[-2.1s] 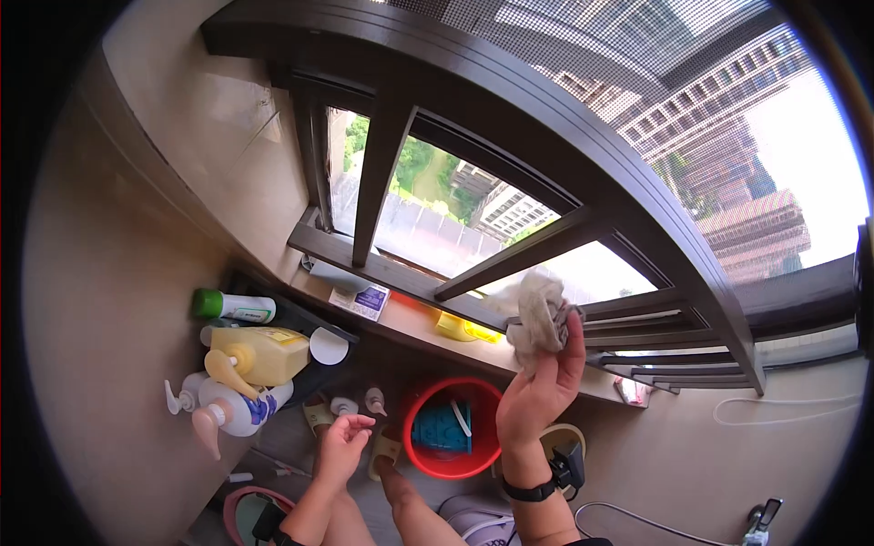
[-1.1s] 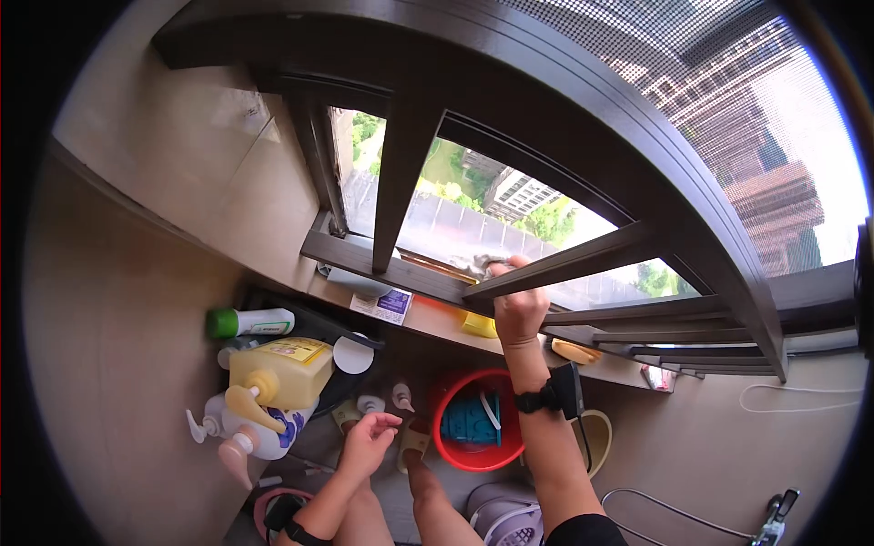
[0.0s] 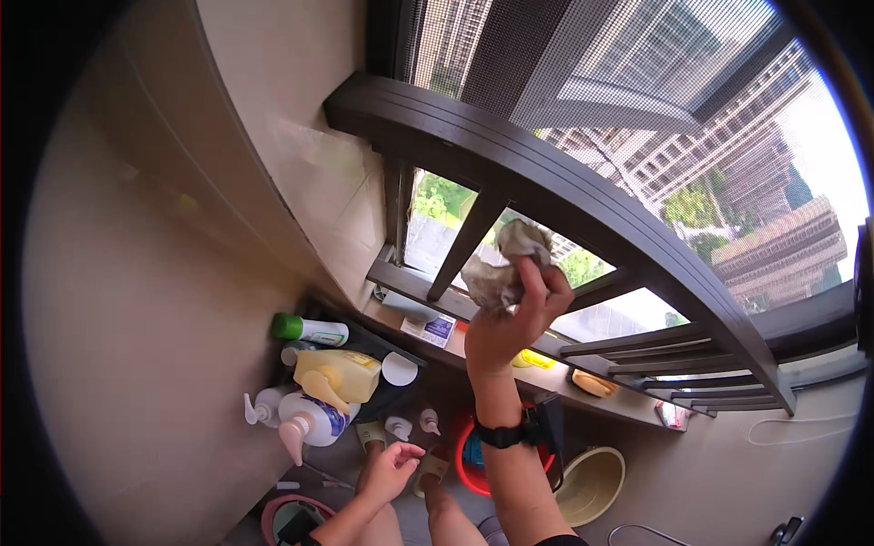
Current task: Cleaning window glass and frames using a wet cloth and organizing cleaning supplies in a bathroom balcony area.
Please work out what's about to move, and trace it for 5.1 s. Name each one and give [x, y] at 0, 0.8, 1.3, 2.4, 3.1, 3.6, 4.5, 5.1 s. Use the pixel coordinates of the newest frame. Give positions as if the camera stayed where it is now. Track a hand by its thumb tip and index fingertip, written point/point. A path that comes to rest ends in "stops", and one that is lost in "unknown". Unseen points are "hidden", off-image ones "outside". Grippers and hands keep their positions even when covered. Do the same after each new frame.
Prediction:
crumpled white cleaning cloth: [508, 262] [442, 262] [445, 225] [543, 339] [549, 401] [550, 381] [555, 463] [525, 513]
left hand: [417, 461]/[420, 452] [403, 456]/[407, 447] [400, 457]/[406, 447] [396, 448]/[401, 439] [428, 451]/[434, 442] [501, 394]/[495, 360] outside outside
right hand: [507, 283]/[520, 262] [455, 275]/[450, 256] [458, 248]/[448, 232] [550, 328]/[562, 317] [553, 397]/[566, 392] [551, 386]/[562, 373] [556, 472]/[564, 459] [526, 524]/[531, 512]

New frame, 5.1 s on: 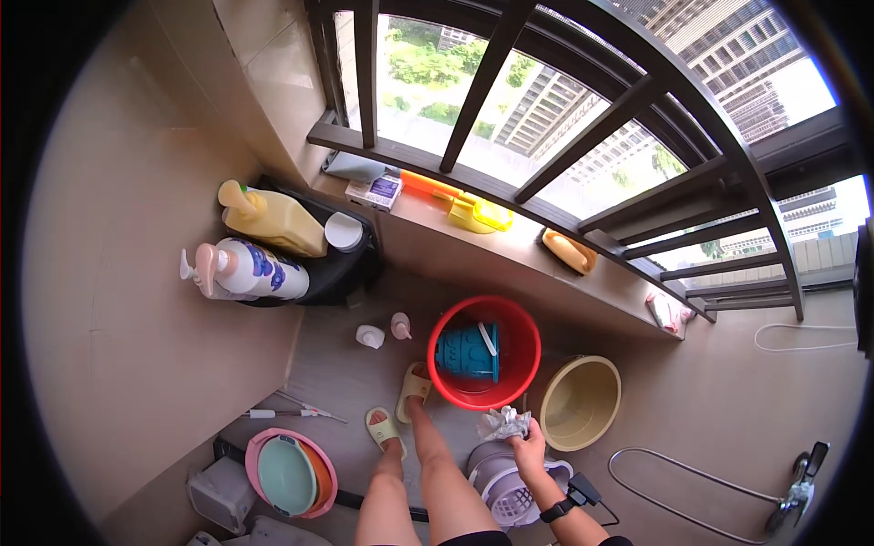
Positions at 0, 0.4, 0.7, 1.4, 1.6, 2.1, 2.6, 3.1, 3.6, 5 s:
crumpled white cleaning cloth: [505, 425] [527, 387] [575, 362] [578, 255] [576, 220] [579, 227] [541, 247] [554, 253] [567, 259] [413, 317]
orange scrub brush: [568, 251] [568, 251] [567, 257] [471, 245] [474, 239] [456, 251] [453, 259] [444, 257] [481, 261] [543, 346]
yellow, orange and grey toy shovels: [430, 188] [430, 188] [430, 188] [430, 188] [430, 188] [452, 209] [449, 209] [444, 201] [476, 213] [532, 273]
left hand: [436, 504]/[443, 493] [483, 407]/[501, 382] [555, 256]/[549, 232] [450, 224]/[451, 212] [446, 220]/[452, 209] [441, 221]/[448, 215] [438, 230]/[442, 225] [434, 227]/[443, 221] [478, 242]/[487, 236] [551, 320]/[558, 313]
right hand: [507, 438]/[512, 423] [532, 396]/[538, 380] [580, 370]/[584, 357] [566, 238]/[574, 230] [556, 215]/[580, 214] [566, 224]/[578, 226] [548, 241]/[548, 231] [512, 213]/[512, 204] [560, 247]/[569, 243] [409, 317]/[421, 289]

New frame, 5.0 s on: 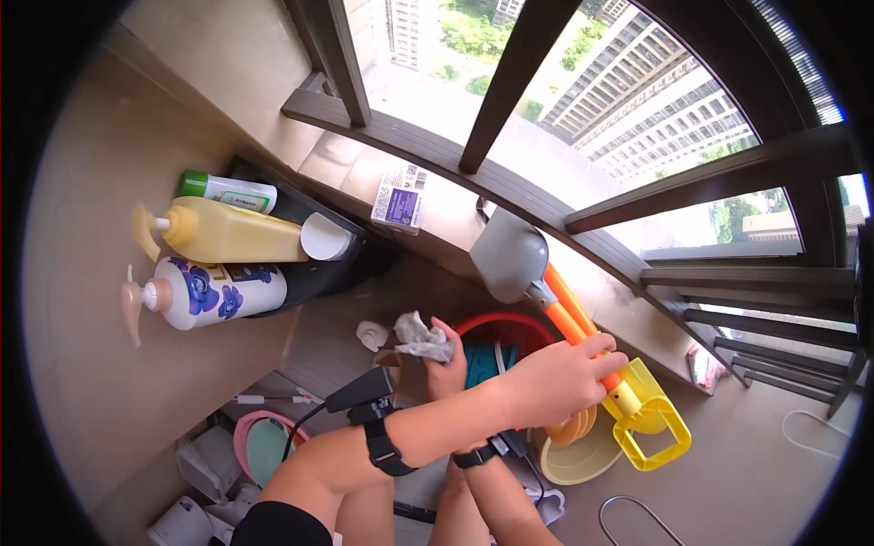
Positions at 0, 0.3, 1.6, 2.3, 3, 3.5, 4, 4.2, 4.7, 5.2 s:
crumpled white cleaning cloth: [423, 339] hidden [466, 218] [435, 257] [500, 205] [392, 97] [461, 129] [594, 210] [636, 277] [663, 331]
orange scrub brush: [571, 423] [579, 480] [404, 411] [393, 407] [394, 386] [385, 399] [395, 398] [406, 412] [447, 397] [493, 401]
yellow, orange and grey toy shovels: [580, 334] [582, 381] [358, 333] [345, 324] [335, 304] [349, 319] [359, 317] [381, 332] [442, 326] [531, 355]
white and purple soap box: [400, 199] [400, 199] [400, 199] [400, 226] [325, 215] stops
left hand: [589, 393]/[600, 386] [587, 453]/[593, 440] [393, 381]/[394, 378] [380, 361]/[389, 367] [378, 348]/[383, 348] [364, 355]/[379, 363] [377, 359]/[388, 365] [392, 369]/[402, 374] [428, 368]/[431, 362] [476, 376]/[483, 368]
right hand: [419, 338]/[438, 306] [578, 393]/[598, 372] [456, 218]/[465, 205] [418, 260]/[431, 248] [502, 189]/[508, 181] [422, 111]/[413, 104] [488, 140]/[480, 135] [600, 210]/[593, 199] [659, 264]/[654, 256] [651, 323]/[661, 318]

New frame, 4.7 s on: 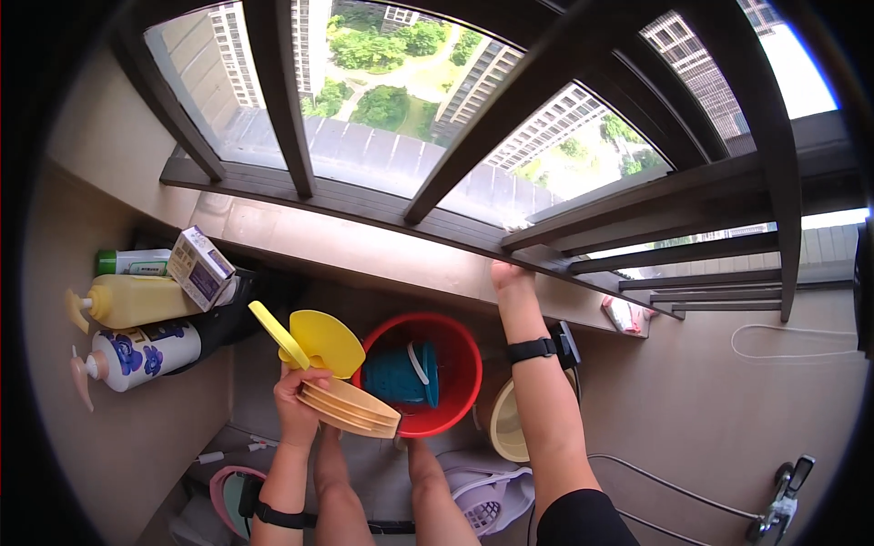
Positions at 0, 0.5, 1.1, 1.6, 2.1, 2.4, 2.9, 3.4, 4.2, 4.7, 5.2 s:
crumpled white cleaning cloth: [505, 248] [554, 292] [576, 299] [537, 286] [489, 270] [437, 249] [408, 254] [432, 237] [486, 256] [356, 219] [352, 229]
orange scrub brush: [350, 407] [388, 400] [412, 410] [417, 416] [385, 427] [364, 429] [350, 433] [339, 421] [320, 426] [313, 435] [303, 435]
yellow, orange and grey toy shovels: [307, 341] [353, 343] [369, 354] [383, 363] [347, 376] [325, 378] [313, 385] [299, 376] [288, 382] [284, 389] [273, 392]
left hand: [325, 384]/[326, 378] [365, 380]/[367, 371] [387, 391]/[389, 384] [397, 396]/[398, 391] [369, 408]/[365, 401] [344, 410]/[340, 405] [332, 414]/[323, 412] [317, 404]/[311, 400] [308, 411]/[297, 409] [298, 416]/[287, 412] [290, 420]/[281, 417]
right hand: [532, 230]/[525, 223] [539, 287]/[548, 279] [561, 296]/[571, 285] [568, 284]/[573, 277] [499, 274]/[500, 258] [454, 259]/[457, 241] [435, 253]/[430, 243] [442, 246]/[442, 235] [473, 250]/[481, 240] [361, 229]/[350, 210] [352, 238]/[338, 215]

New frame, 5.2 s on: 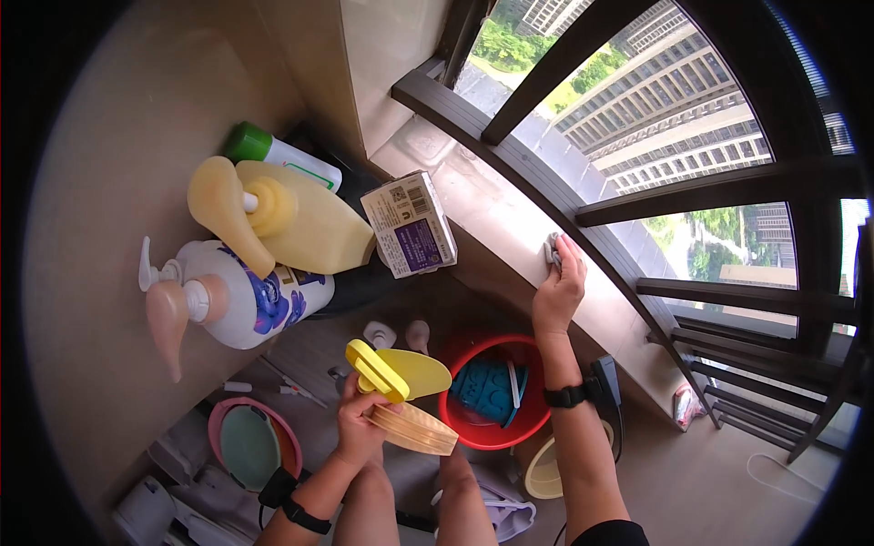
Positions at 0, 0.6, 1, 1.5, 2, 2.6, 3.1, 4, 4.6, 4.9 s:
crumpled white cleaning cloth: [553, 251] [521, 211] [509, 207] [418, 164] [438, 178] [419, 140] [457, 154] [422, 167] [481, 260] [460, 158]
yellow, orange and grey toy shovels: [393, 373] [391, 372] [393, 372] [393, 374] [382, 374] [408, 386] [397, 377] [396, 382] [403, 387] [407, 373]
left hand: [403, 407]/[394, 402] [397, 404]/[388, 398] [397, 402]/[389, 396] [396, 406]/[390, 396] [385, 403]/[375, 397] [407, 414]/[402, 408] [403, 408]/[395, 401] [395, 408]/[391, 401] [404, 412]/[395, 407] [413, 405]/[406, 399]
right hand: [547, 258]/[547, 232] [527, 221]/[519, 201] [513, 216]/[506, 196] [430, 187]/[418, 171] [443, 195]/[434, 180] [420, 162]/[410, 146] [453, 168]/[450, 155] [433, 193]/[420, 182] [498, 275]/[484, 268] [470, 179]/[463, 158]

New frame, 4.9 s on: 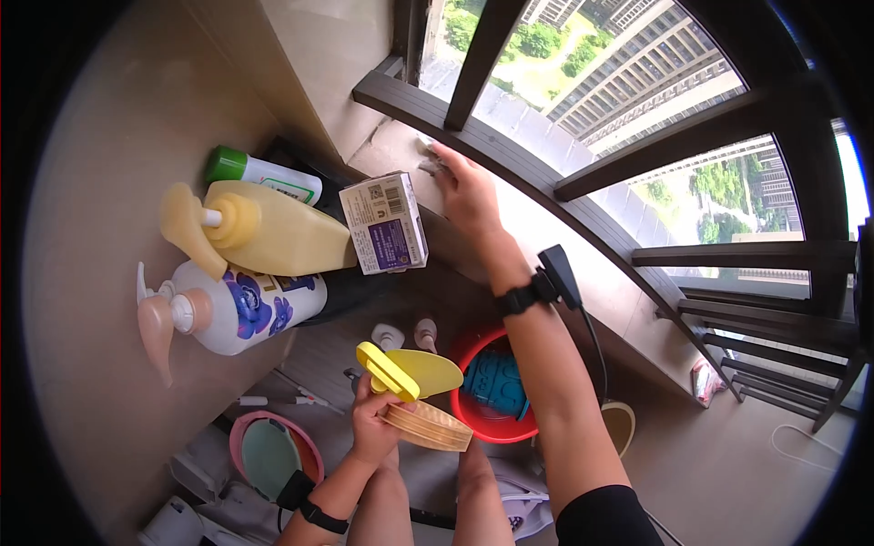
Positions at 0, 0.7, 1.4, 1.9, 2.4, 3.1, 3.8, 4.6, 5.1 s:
crumpled white cleaning cloth: [430, 154] [514, 218] [541, 286] [511, 273] [547, 267] [588, 266] [662, 364] [625, 336] [664, 364]
orange scrub brush: [427, 425] [421, 433] [442, 426] [489, 426] [509, 436] [527, 425] [525, 383] [498, 401] [455, 426]
yellow, orange and grey toy shovels: [404, 374] [400, 382] [418, 364] [475, 357] [495, 374] [521, 364] [495, 392] [493, 434] [479, 466]
left hand: [414, 405]/[405, 400] [407, 413]/[398, 407] [426, 402]/[418, 394] [454, 419]/[477, 398] [478, 429]/[497, 409] [500, 418]/[518, 400] [503, 378]/[499, 360] [476, 400]/[483, 390] [438, 440]/[454, 428]
right hand: [444, 174]/[434, 153] [534, 232]/[538, 221] [559, 298]/[544, 278] [533, 281]/[517, 263] [562, 278]/[551, 260] [601, 278]/[596, 261] [665, 371]/[668, 359] [630, 347]/[632, 333] [668, 372]/[671, 357]

